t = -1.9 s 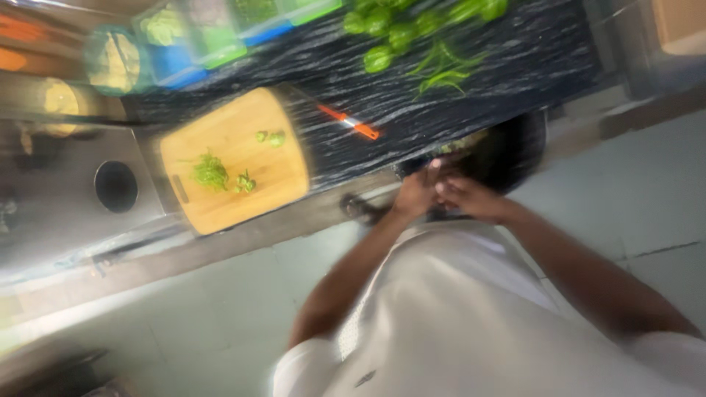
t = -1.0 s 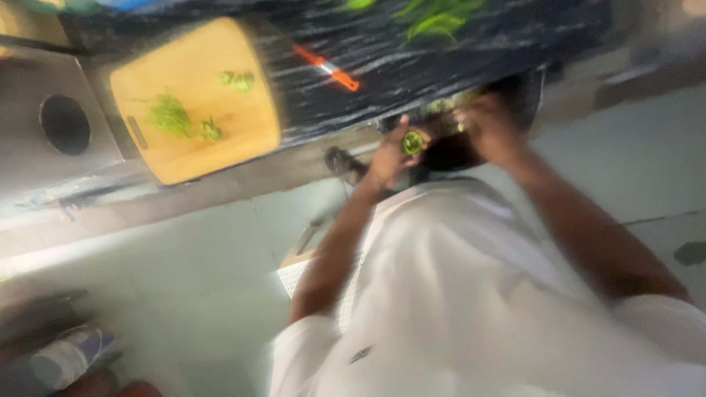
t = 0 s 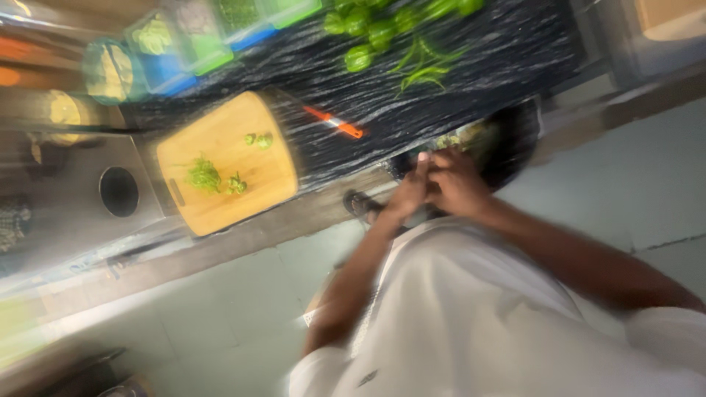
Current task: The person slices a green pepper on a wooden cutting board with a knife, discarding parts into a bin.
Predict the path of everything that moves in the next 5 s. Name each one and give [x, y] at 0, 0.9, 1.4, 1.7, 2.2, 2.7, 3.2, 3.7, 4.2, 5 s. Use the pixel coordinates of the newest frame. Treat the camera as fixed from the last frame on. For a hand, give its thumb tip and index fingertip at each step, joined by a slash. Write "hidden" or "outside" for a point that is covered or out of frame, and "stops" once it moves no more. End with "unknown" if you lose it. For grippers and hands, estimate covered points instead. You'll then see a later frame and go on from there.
hollow green pepper body: [418, 173] [420, 170] [434, 158] [431, 156] [427, 154] [424, 152] [437, 160] [466, 157] [390, 183] [234, 184]
green pepper top piece: [265, 141] [265, 141] [265, 141] [265, 141] [265, 141] [265, 141] [265, 141] [265, 141] [265, 141] [274, 155]
left hand: [423, 156]/[435, 174] [399, 152]/[429, 162] [411, 146]/[440, 154] [427, 154]/[437, 151] [419, 143]/[438, 148] [392, 129]/[430, 139] [400, 128]/[446, 133] [405, 124]/[459, 131] [386, 166]/[405, 167] [257, 183]/[241, 169]
right hand: [423, 200]/[427, 184] [462, 170]/[456, 165] [438, 173]/[442, 164] [445, 172]/[443, 161] [445, 169]/[441, 154] [467, 151]/[472, 147] [438, 173]/[438, 136] [472, 164]/[484, 142] [455, 147]/[451, 145] [281, 157]/[272, 149]

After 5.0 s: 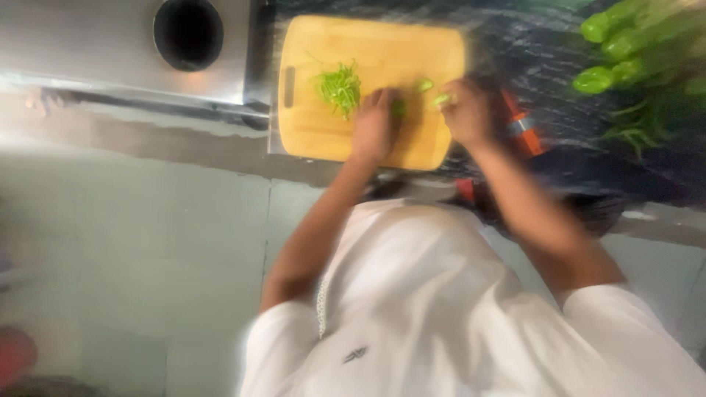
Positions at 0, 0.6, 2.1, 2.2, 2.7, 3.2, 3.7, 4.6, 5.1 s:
hollow green pepper body: [397, 109] [412, 67] stops
green pepper top piece: [443, 100] [488, 115] hidden [588, 133] [587, 132] [584, 154] [640, 214] [646, 203] [508, 141]
left hand: [399, 119]/[396, 92] [471, 124]/[473, 108] [584, 143]/[602, 130] [587, 135]/[601, 129] [581, 109]/[593, 121] [574, 138]/[588, 137] [620, 160]/[634, 204] [632, 199]/[645, 183] [473, 185]/[495, 166]
right hand: [440, 105]/[444, 91] [491, 123]/[503, 103] [566, 157]/[561, 149] [561, 153]/[559, 145] [576, 154]/[583, 142] [611, 196]/[634, 172] [668, 229]/[700, 220] [645, 222]/[642, 215] [517, 144]/[518, 138]

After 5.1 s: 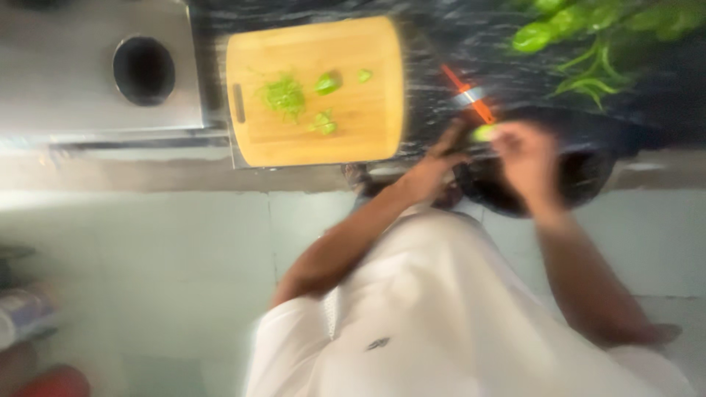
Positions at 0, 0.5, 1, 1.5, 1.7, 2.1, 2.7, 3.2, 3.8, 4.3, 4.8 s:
orange-handled knife: [457, 83] [518, 79] [520, 94] [480, 114] [469, 124] [454, 129] [448, 132] [439, 137] [442, 145] [443, 146] [480, 111]
green pepper top piece: [484, 133] [413, 118] [413, 113] [410, 108] [412, 104] [418, 107] [418, 107] [413, 110] [414, 110] [419, 105] [419, 105]
left hand: [453, 179]/[474, 160] [394, 168]/[389, 156] [413, 129]/[408, 113] [406, 122]/[404, 102] [407, 118]/[406, 106] [406, 113]/[408, 91] [408, 111]/[416, 100] [406, 113]/[410, 109] [406, 114]/[409, 109] [398, 119]/[400, 114] [429, 132]/[431, 117]
right hand: [495, 138]/[496, 132] [505, 109]/[503, 102] [522, 139]/[527, 134] [495, 144]/[494, 145] [472, 161]/[471, 159] [459, 160]/[465, 162] [455, 162]/[460, 165] [449, 163]/[454, 165] [455, 185]/[463, 168] [459, 175]/[463, 171] [471, 158]/[469, 158]

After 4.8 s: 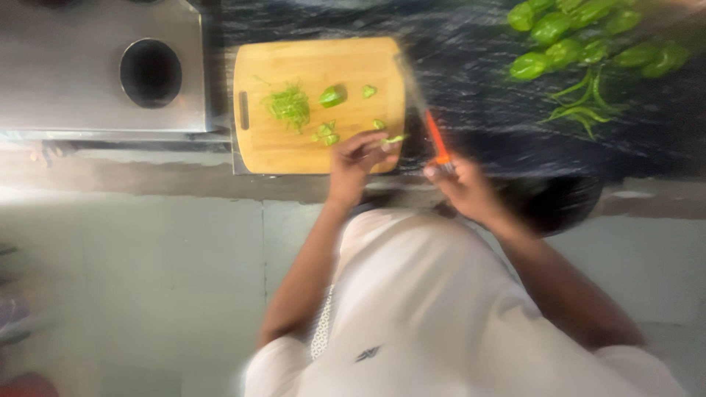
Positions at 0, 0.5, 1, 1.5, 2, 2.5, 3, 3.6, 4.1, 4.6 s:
orange-handled knife: [430, 124] [411, 137] [401, 155] [394, 151] [395, 149] [394, 148] [393, 151] [396, 154] [386, 149] [381, 154]
left hand: [385, 150]/[385, 136] [366, 135]/[369, 131] [352, 138]/[353, 127] [348, 136]/[352, 130] [350, 135]/[353, 129] [350, 136]/[355, 129] [351, 136]/[354, 131] [350, 133]/[354, 127] [348, 135]/[353, 128] [346, 138]/[342, 129]
right hand: [428, 169]/[426, 169] [423, 176]/[425, 175] [416, 179]/[421, 180] [411, 174]/[411, 171] [411, 169]/[416, 170] [413, 168]/[422, 169] [409, 170]/[415, 171] [409, 174]/[414, 175] [400, 180]/[403, 184] [397, 176]/[394, 194]

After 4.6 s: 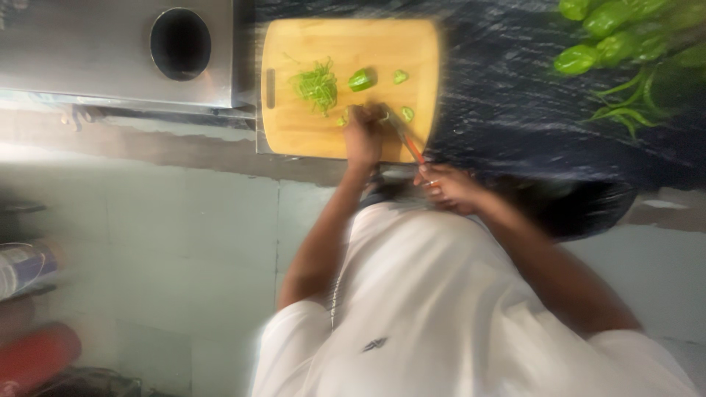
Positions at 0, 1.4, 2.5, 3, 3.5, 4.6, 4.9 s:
orange-handled knife: [408, 143] [467, 138] [427, 147] [450, 159] [451, 159] [426, 153] [434, 157]
left hand: [373, 123]/[370, 114] [376, 127]/[377, 120] [379, 129]/[383, 121] [370, 127]/[378, 111] [386, 125]/[387, 120] [375, 127]/[374, 124] [374, 128]/[371, 122]
right hand: [422, 168]/[418, 186] [476, 161]/[463, 177] [449, 176]/[454, 174] [465, 187]/[466, 189] [464, 191]/[463, 192] [447, 178]/[447, 177] [459, 183]/[463, 181]

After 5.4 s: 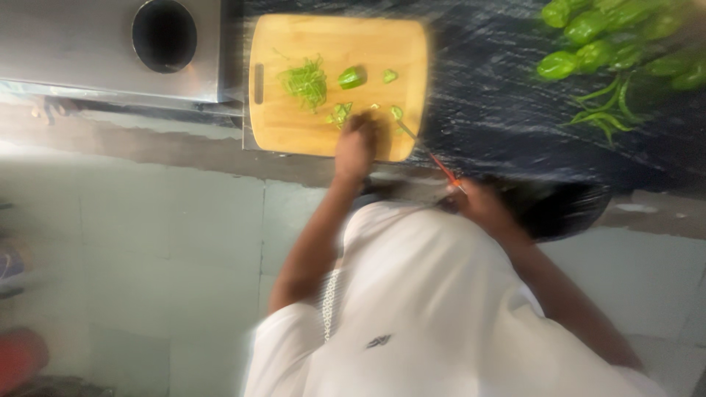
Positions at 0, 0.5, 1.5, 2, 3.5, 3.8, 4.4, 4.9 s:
orange-handled knife: [437, 161] [444, 159] [529, 157] [547, 164] [501, 149] [457, 151] [487, 113] [540, 77]
green pepper top piece: [396, 112] [396, 112] [396, 112] [396, 112] [396, 112] [396, 112] [435, 115] [494, 130]
left hand: [373, 131]/[376, 124] [369, 134]/[375, 127] [451, 176]/[451, 171] [360, 116]/[370, 104] [363, 138]/[369, 121] [362, 114]/[367, 107] [418, 124]/[420, 116] [478, 148]/[482, 133]
right hand: [449, 189]/[451, 191] [455, 190]/[456, 194] [528, 199]/[521, 198] [536, 207]/[531, 203] [505, 192]/[497, 194] [470, 186]/[463, 186] [466, 161]/[467, 160] [498, 140]/[489, 135]

